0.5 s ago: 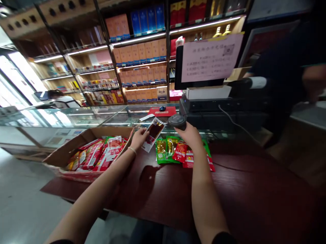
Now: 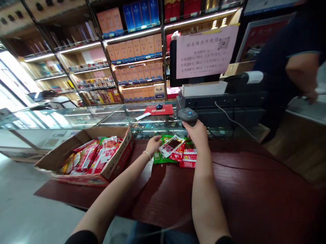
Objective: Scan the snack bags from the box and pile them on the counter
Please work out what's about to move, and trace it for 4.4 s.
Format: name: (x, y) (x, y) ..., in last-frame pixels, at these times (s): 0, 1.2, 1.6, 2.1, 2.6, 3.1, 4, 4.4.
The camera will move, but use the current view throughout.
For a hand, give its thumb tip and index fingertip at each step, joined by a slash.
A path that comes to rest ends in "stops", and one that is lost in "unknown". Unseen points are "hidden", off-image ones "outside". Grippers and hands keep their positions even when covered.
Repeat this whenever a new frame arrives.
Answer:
black barcode scanner: (188, 116) (126, 133) (129, 133) (128, 135) (129, 137) (147, 125) (159, 120) (151, 121)
white snack bag with dark window: (171, 146) (163, 146) stops
white snack bag with dark window: hidden hidden (102, 143) (100, 136) (99, 136) (110, 133) (153, 147) (148, 148)
left hand: (164, 141)/(163, 137) (108, 161)/(114, 146) (98, 148)/(106, 142) (88, 137)/(90, 138) (89, 137)/(90, 138) (101, 134)/(102, 135) (155, 154)/(157, 148) (125, 145)/(129, 141)
right hand: (184, 123)/(188, 123) (123, 143)/(127, 139) (125, 141)/(129, 139) (126, 143)/(130, 136) (128, 144)/(130, 137) (144, 133)/(148, 131) (155, 126)/(159, 128) (146, 129)/(150, 130)

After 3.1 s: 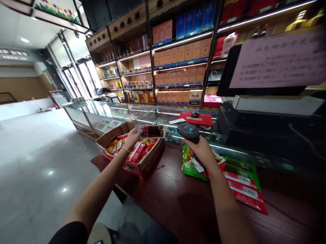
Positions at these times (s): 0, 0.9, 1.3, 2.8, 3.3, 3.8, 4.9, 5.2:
black barcode scanner: (188, 132) (203, 130) (194, 130) (161, 144) (185, 133) (220, 129) (180, 132) (158, 144)
white snack bag with dark window: (150, 131) (186, 155) (181, 157) stops
red snack bag with white stripe: hidden hidden hidden hidden (142, 128) (191, 148) (196, 156) (198, 159)
left hand: (144, 130)/(144, 131) (189, 164)/(191, 158) (164, 146)/(166, 143) unknown
right hand: (184, 139)/(187, 138) (198, 136)/(201, 138) (188, 136)/(191, 138) (160, 152)/(161, 144) (180, 141)/(183, 135) (214, 136)/(216, 136) (174, 140)/(178, 139) (154, 151)/(157, 145)

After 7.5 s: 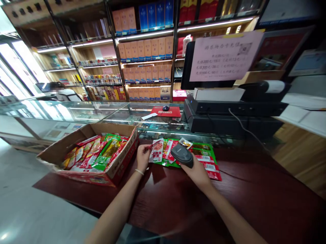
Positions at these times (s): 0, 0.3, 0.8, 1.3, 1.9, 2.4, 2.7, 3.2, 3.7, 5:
black barcode scanner: (182, 155) (189, 150) (188, 150) (147, 134) (124, 137) (124, 135) (133, 132) (181, 135) (188, 151) (195, 149)
orange snack bag with red border: hidden hidden hidden hidden hidden (82, 143) (88, 138) (142, 133) (159, 145) (163, 138)
left hand: (152, 149)/(151, 147) (155, 148)/(158, 144) (160, 144)/(161, 138) (102, 136)/(104, 131) (94, 159)/(96, 145) (89, 146)/(90, 146) (81, 138)/(80, 138) (133, 135)/(133, 130) (149, 145)/(149, 140) (159, 140)/(159, 137)
right hand: (181, 163)/(183, 154) (186, 157)/(188, 151) (185, 157)/(186, 154) (142, 142)/(146, 142) (118, 144)/(123, 140) (118, 144)/(123, 139) (127, 141)/(132, 138) (175, 143)/(177, 141) (184, 158)/(185, 154) (191, 155)/(192, 151)

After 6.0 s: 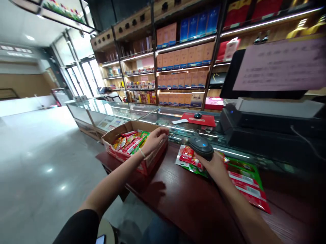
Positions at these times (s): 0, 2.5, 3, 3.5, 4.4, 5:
black barcode scanner: (201, 146) (221, 157) (211, 166) (208, 169) (289, 163) (270, 155)
orange snack bag with red border: hidden (182, 149) (179, 152) (182, 151) (234, 166) (234, 170)
left hand: (166, 136)/(168, 132) (175, 136)/(190, 141) (177, 145)/(181, 146) (181, 146)/(181, 143) (232, 170)/(241, 167) (220, 158)/(228, 154)
right hand: (196, 154)/(198, 153) (214, 163)/(218, 170) (208, 173)/(208, 168) (207, 178)/(206, 168) (278, 168)/(277, 173) (254, 158)/(256, 165)

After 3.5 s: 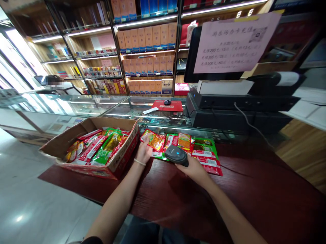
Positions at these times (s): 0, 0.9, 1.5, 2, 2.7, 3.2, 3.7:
black barcode scanner: (177, 155) (234, 135) (222, 132) (151, 131) (142, 132) (148, 128) (163, 123)
orange snack bag with red border: (154, 141) (198, 145) stops
glossy red snack bag: hidden hidden hidden (119, 143) (122, 143) (114, 127) (115, 117)
left hand: (150, 137)/(151, 134) (196, 150)/(203, 146) (185, 143)/(191, 138) (111, 136)/(112, 131) (123, 149)/(116, 150) (109, 131)/(111, 130) (116, 120)/(115, 128)
right hand: (176, 164)/(175, 154) (227, 141)/(227, 145) (211, 137)/(213, 143) (145, 140)/(151, 142) (136, 140)/(142, 141) (141, 137)/(147, 138) (155, 133)/(160, 137)

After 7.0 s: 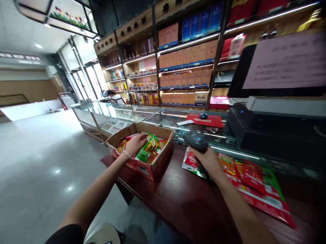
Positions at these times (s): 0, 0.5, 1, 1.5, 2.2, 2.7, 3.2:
black barcode scanner: (196, 141) (164, 139) (171, 138) (187, 146) (195, 144) (263, 138) (277, 138)
red snack bag with white stripe: hidden (139, 143) (133, 132) (154, 128) (162, 129) (219, 156) (233, 171)
left hand: (147, 139)/(149, 136) (138, 151)/(137, 143) (135, 135)/(134, 135) (154, 131)/(154, 130) (163, 134)/(161, 131) (219, 155)/(215, 150) (227, 158)/(229, 156)
right hand: (189, 148)/(194, 153) (159, 146)/(163, 147) (165, 143)/(169, 147) (182, 153)/(186, 146) (193, 152)/(194, 149) (255, 145)/(257, 148) (267, 144)/(269, 144)

